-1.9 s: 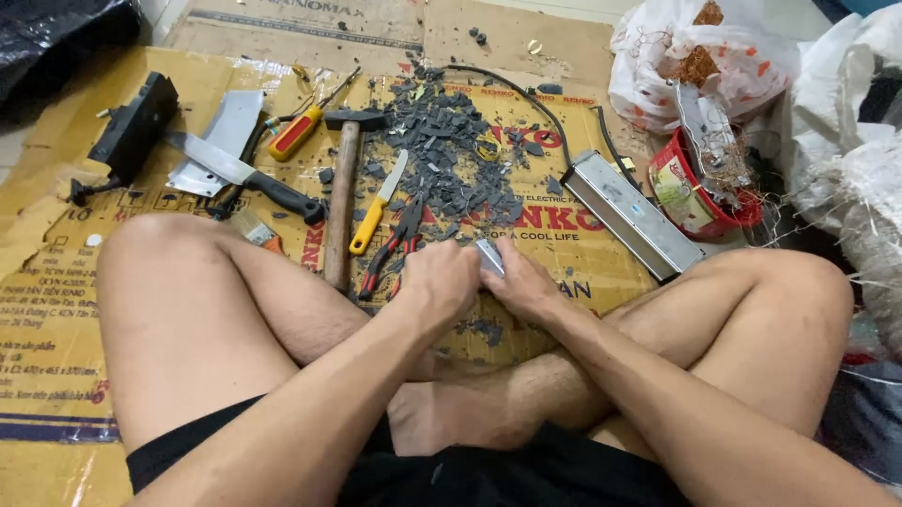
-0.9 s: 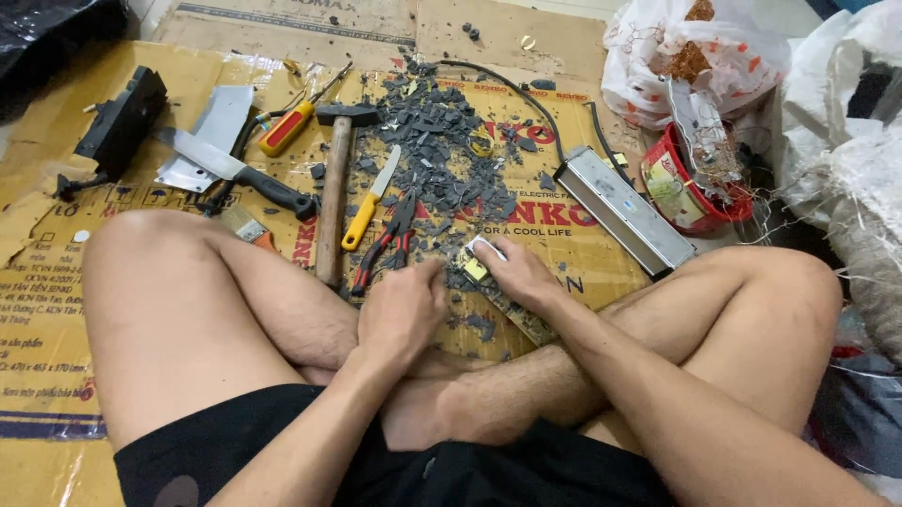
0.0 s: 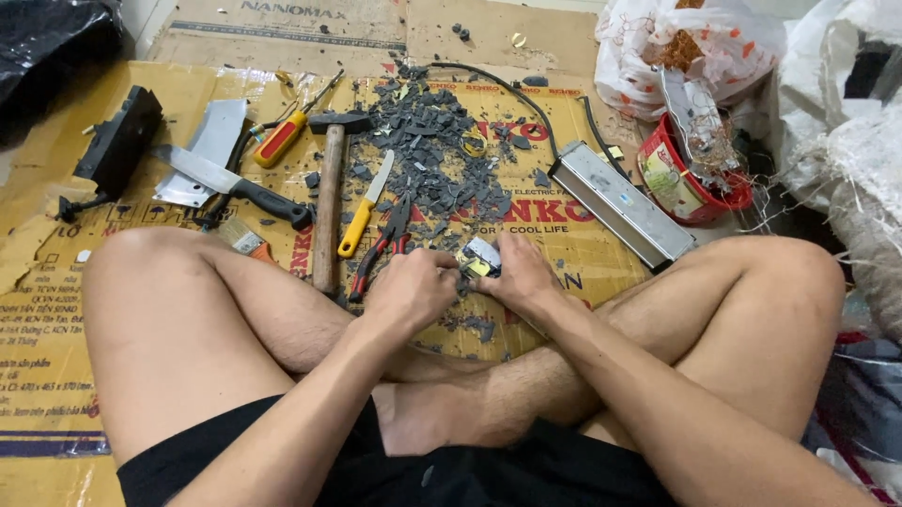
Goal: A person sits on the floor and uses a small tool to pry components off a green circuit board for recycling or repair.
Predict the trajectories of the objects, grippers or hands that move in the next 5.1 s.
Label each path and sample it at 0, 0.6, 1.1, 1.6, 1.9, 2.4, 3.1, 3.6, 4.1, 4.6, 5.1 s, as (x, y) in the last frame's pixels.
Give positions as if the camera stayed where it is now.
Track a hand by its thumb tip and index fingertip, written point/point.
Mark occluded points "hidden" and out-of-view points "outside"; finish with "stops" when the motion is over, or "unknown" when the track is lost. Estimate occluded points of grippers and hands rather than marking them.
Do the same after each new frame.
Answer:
circuit board with metal heat sink: (486, 270) (505, 286) (509, 279) (510, 269) (499, 263) (516, 268) (500, 285) (469, 259) (449, 255) (463, 282) (473, 285)
small metal prying tool: (459, 268) (472, 272) (483, 260) (492, 249) (497, 243) (488, 255) (471, 279) (455, 267) (429, 282) (436, 274) (459, 269)
left hand: (450, 274)/(457, 272) (472, 270)/(478, 273) (475, 268)/(484, 276) (511, 234)/(499, 234) (492, 245)/(484, 239) (506, 247)/(494, 250) (467, 292)/(467, 289) (444, 278)/(443, 273) (427, 291)/(426, 294) (427, 289)/(428, 291) (448, 283)/(457, 281)
right hand: (473, 287)/(496, 253) (500, 280)/(498, 266) (502, 274)/(500, 259) (485, 287)/(503, 260) (492, 282)/(512, 263) (496, 290)/(508, 255) (489, 257)/(505, 252) (494, 263)/(486, 253) (464, 268)/(472, 245) (455, 268)/(464, 262) (473, 285)/(483, 271)

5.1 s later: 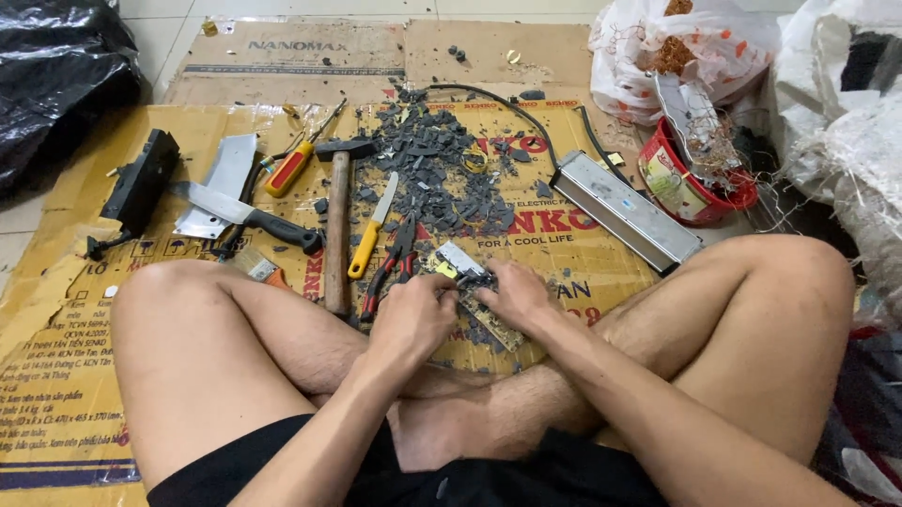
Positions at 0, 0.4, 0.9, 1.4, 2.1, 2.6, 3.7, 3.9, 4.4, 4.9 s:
circuit board with metal heat sink: (476, 296) (463, 279) (478, 295) (487, 292) (479, 287) (483, 282) (489, 281) (495, 286) (486, 282) (470, 281)
small metal prying tool: (458, 283) (450, 288) hidden hidden hidden hidden hidden hidden hidden (440, 291)
left hand: (448, 298)/(457, 294) (446, 305)/(447, 293) (433, 281)/(434, 287) (454, 263)/(449, 272) (445, 286)/(447, 298) (453, 278)/(456, 283) (458, 276)/(465, 282) (463, 261)/(458, 269) (462, 267)/(451, 275) (450, 297)/(436, 316)
right hand: (476, 296)/(485, 281) (463, 282)/(473, 261) (468, 278)/(463, 266) (476, 273)/(467, 273) (479, 271)/(468, 266) (475, 271)/(464, 264) (487, 268)/(474, 264) (485, 264)/(472, 264) (480, 266)/(469, 267) (453, 288)/(476, 265)

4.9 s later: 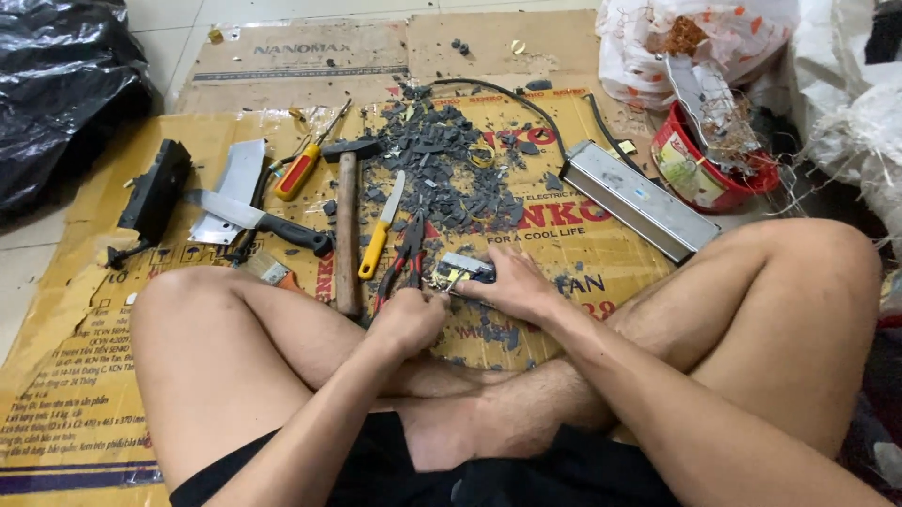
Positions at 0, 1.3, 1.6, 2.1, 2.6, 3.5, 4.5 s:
circuit board with metal heat sink: (472, 282) (497, 292) (506, 308) (508, 310) (510, 318) (505, 298) (489, 302)
small metal prying tool: (441, 293) (452, 252) (458, 271) hidden hidden (443, 274) (433, 269)
left hand: (450, 299)/(439, 318) (441, 243)/(430, 274) (452, 274)/(436, 298) (459, 265)/(437, 280) (480, 276)/(449, 268) (445, 277)/(438, 297) (426, 268)/(418, 290)
right hand: (454, 289)/(478, 265) (468, 250)/(464, 268) (467, 277)/(471, 292) (471, 274)/(480, 300) (476, 277)/(485, 308) (474, 269)/(476, 274) (456, 275)/(478, 286)

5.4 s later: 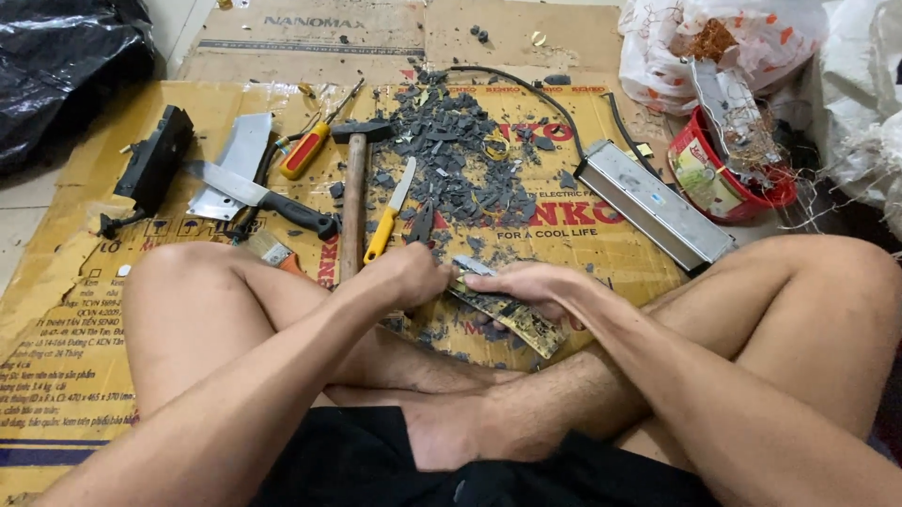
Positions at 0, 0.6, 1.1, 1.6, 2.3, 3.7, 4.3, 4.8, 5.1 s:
circuit board with metal heat sink: (505, 306) (499, 303) (500, 308) (507, 322) (511, 289) hidden (509, 272) (527, 270) (517, 274)
small metal prying tool: (453, 264) (459, 264) (457, 284) hidden hidden hidden hidden hidden hidden
left hand: (454, 273)/(432, 292) (443, 259)/(421, 286) (446, 284)/(435, 302) (476, 253)/(462, 270) (474, 280)/(449, 290) (501, 281)/(486, 296) (480, 270)/(460, 273) (508, 276)/(493, 286) (481, 295)/(478, 308)
right hand: (477, 275)/(488, 292) (475, 261)/(479, 287) (475, 302)/(490, 308) (478, 287)/(520, 314) (480, 266)/(499, 289) (499, 283)/(514, 293) (488, 275)/(505, 309) (510, 278)/(523, 303) (490, 268)/(517, 312)

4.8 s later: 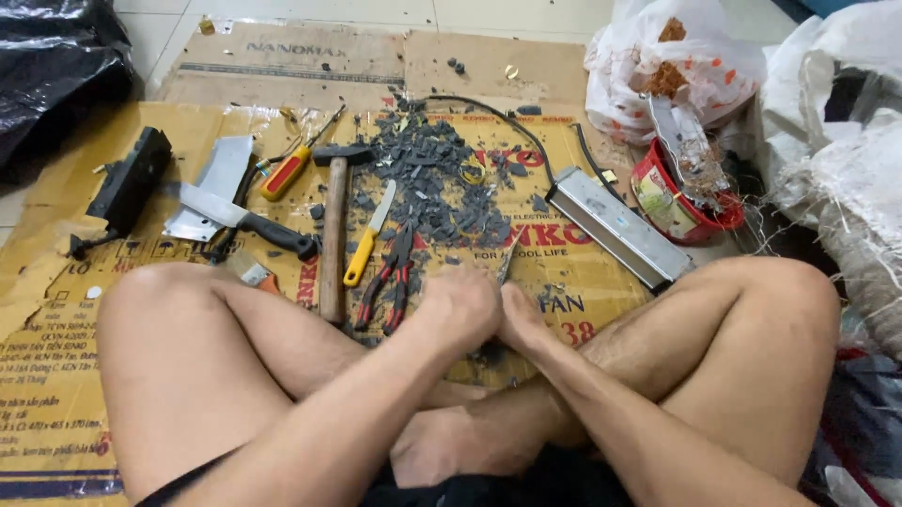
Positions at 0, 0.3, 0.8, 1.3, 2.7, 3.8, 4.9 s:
circuit board with metal heat sink: (503, 282) (494, 285) (494, 287) (499, 294) (494, 298) (485, 280) (473, 279)
left hand: (486, 287)/(471, 296) (461, 304)/(457, 317) (466, 294)/(454, 309) (461, 300)/(453, 306) (461, 291)/(456, 295) (450, 297)/(446, 311) (431, 310)/(438, 320)
right hand: (487, 290)/(499, 314) (468, 279)/(494, 323) (470, 291)/(492, 329) (476, 305)/(500, 317) (480, 301)/(496, 323) (451, 301)/(478, 314) (447, 283)/(462, 287)

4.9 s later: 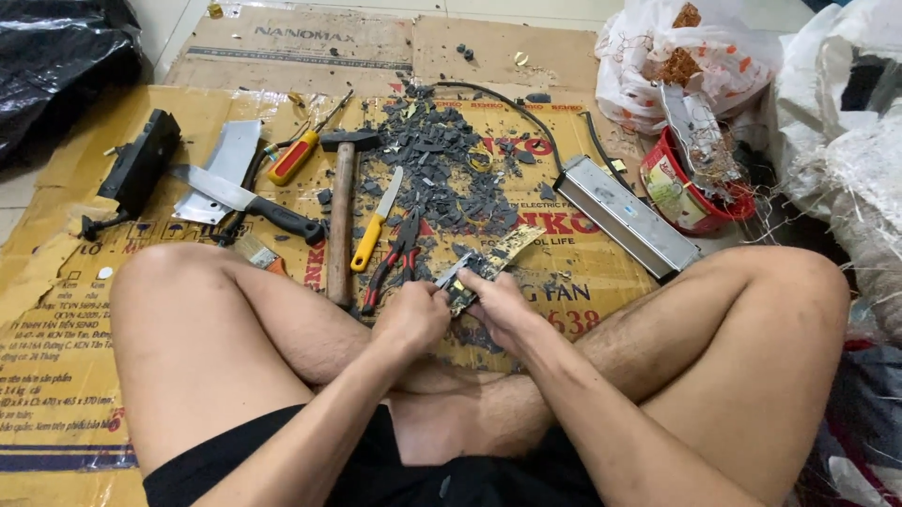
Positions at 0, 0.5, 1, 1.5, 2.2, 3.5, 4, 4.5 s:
circuit board with metal heat sink: (482, 268) (483, 269) (477, 267) (526, 260) (480, 264) (493, 272) (507, 269) (511, 266)
small metal prying tool: (445, 284) (436, 299) (439, 299) (455, 284) (410, 273) hidden hidden hidden
left hand: (440, 295)/(447, 307) (428, 282)/(438, 296) (425, 286)/(440, 298) (436, 288)/(453, 301) (412, 289)/(420, 300) (440, 311)/(435, 314) (464, 301)/(455, 313) (466, 286)/(460, 300)
right hand: (457, 270)/(471, 275) (465, 263)/(467, 273) (459, 263)/(470, 273) (510, 255)/(511, 261) (444, 306)/(477, 263) (458, 299)/(505, 244) (471, 301)/(509, 253) (473, 299)/(514, 248)

